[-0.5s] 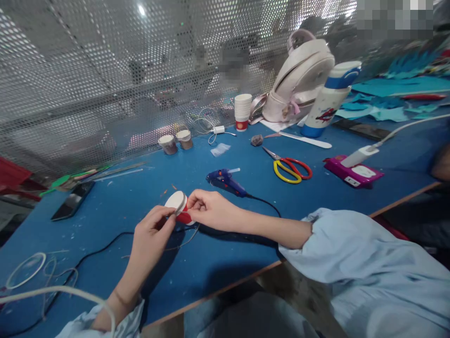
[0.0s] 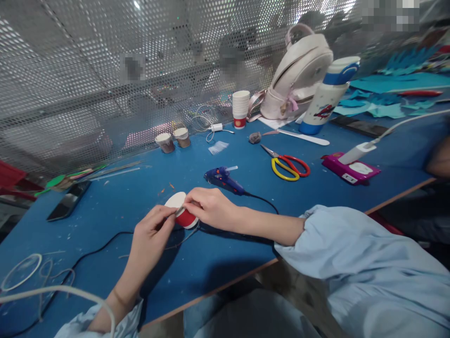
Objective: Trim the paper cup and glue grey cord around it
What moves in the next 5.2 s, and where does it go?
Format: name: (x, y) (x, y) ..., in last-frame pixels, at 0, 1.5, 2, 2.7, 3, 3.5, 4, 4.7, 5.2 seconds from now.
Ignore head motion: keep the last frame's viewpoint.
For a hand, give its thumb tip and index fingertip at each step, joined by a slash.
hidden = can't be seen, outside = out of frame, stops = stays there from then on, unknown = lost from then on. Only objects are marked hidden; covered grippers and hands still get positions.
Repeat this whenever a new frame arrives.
red and white paper cup: (183, 213) (183, 215) (180, 214) (178, 219) (186, 203) (188, 205) (188, 207) (191, 210) (183, 199)
grey cord: (180, 209) (180, 209) (177, 211) (176, 213) (183, 199) (184, 200) (184, 203) (183, 207) (180, 203)
left hand: (175, 215)/(181, 214) (175, 215)/(176, 218) (168, 219)/(170, 216) (171, 217)/(172, 219) (177, 209)/(177, 210) (183, 207)/(184, 209) (182, 211)/(183, 215) (180, 214)/(182, 216) (179, 211)/(179, 213)
right hand: (186, 203)/(186, 208) (191, 203)/(192, 208) (188, 204)/(189, 208) (184, 207)/(185, 211) (186, 200)/(188, 205) (188, 199)/(189, 204) (188, 199)/(190, 202) (190, 199)/(190, 203) (190, 220)/(193, 216)

